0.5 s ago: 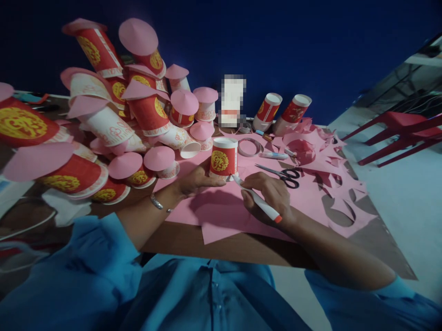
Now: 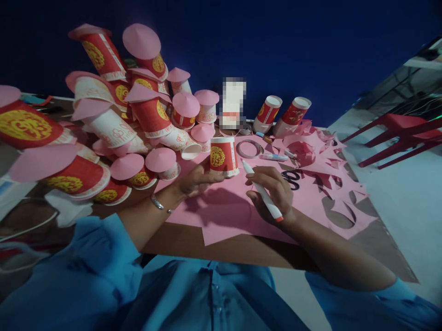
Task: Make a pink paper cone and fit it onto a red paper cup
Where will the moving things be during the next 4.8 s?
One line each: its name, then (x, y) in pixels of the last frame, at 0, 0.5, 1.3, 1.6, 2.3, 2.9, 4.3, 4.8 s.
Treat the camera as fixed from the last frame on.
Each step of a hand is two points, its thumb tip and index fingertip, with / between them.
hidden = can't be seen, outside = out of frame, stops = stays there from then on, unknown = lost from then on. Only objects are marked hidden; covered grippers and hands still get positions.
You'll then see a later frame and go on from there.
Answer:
white marker with orange end: (262, 192) (251, 197) (260, 200) (259, 200) (263, 202) (259, 200) (263, 185) (253, 195)
left hand: (226, 178)/(232, 158) (225, 182)/(232, 159) (227, 183)/(233, 167) (227, 183)/(233, 168) (227, 184)/(233, 168) (227, 187)/(234, 169) (225, 178)/(233, 153) (226, 184)/(231, 163)
right hand: (246, 193)/(247, 178) (237, 196)/(239, 179) (244, 192)/(246, 191) (243, 192)/(244, 191) (245, 193)/(246, 192) (245, 192)/(244, 191) (246, 186)/(247, 172) (239, 197)/(239, 179)

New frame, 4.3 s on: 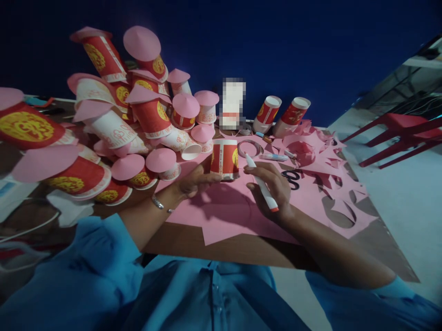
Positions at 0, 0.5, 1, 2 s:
white marker with orange end: (262, 185) (253, 195) (260, 205) (256, 206)
left hand: (224, 178)/(232, 153) (225, 184)/(231, 164) (224, 181)/(230, 167) (227, 182)/(233, 170)
right hand: (246, 185)/(247, 172) (239, 197)/(238, 179) (242, 200)/(242, 191) (240, 197)/(239, 197)

